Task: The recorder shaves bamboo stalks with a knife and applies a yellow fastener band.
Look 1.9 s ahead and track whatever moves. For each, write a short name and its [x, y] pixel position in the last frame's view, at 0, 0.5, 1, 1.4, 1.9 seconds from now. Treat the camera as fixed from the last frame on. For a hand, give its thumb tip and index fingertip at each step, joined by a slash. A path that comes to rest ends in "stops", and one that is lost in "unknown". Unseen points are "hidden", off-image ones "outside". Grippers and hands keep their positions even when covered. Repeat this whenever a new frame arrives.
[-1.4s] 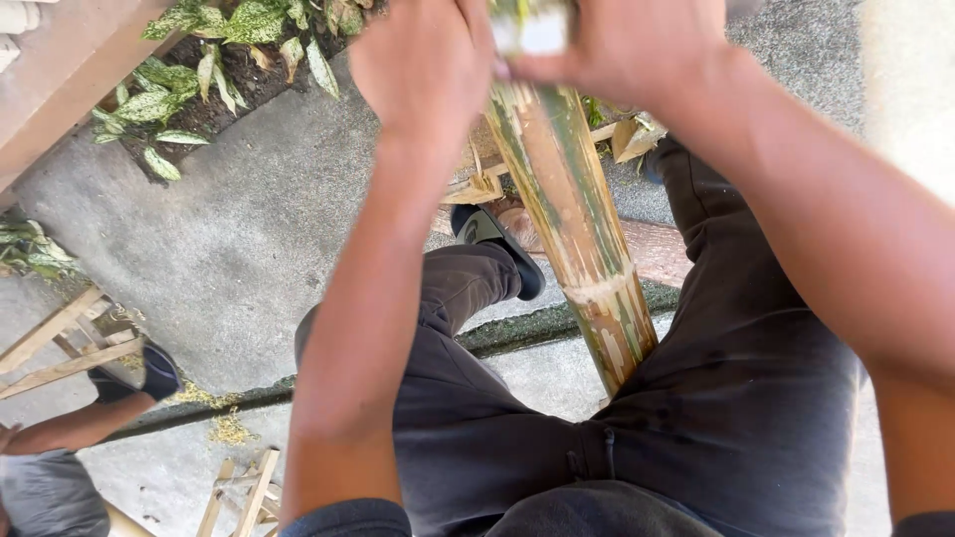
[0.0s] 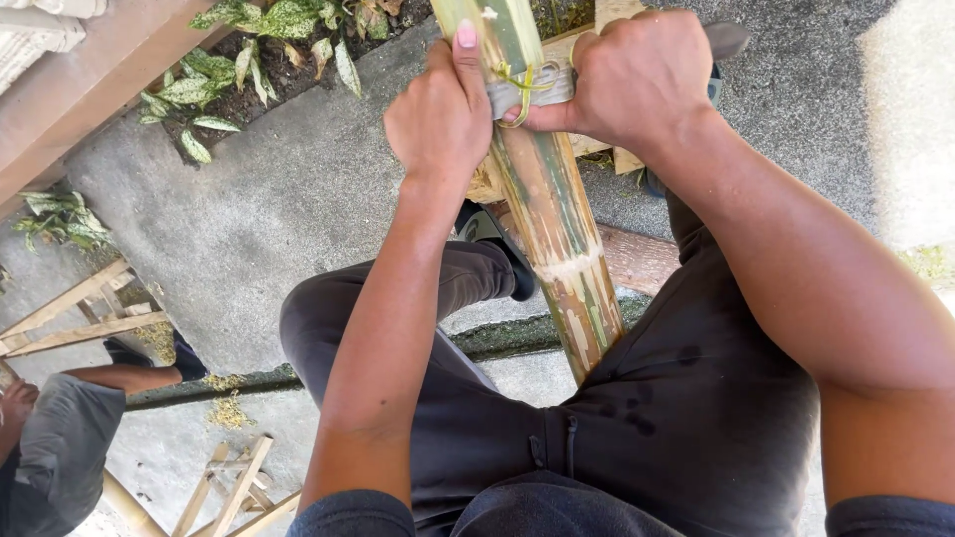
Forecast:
left hand: [466, 41]/[460, 59] [475, 5]/[459, 35] [473, 11]/[447, 29] [481, 34]/[433, 28] [469, 16]/[447, 53]
right hand: [527, 132]/[615, 78] [533, 100]/[614, 48] [527, 108]/[607, 57] [531, 132]/[618, 96] [525, 105]/[576, 42]

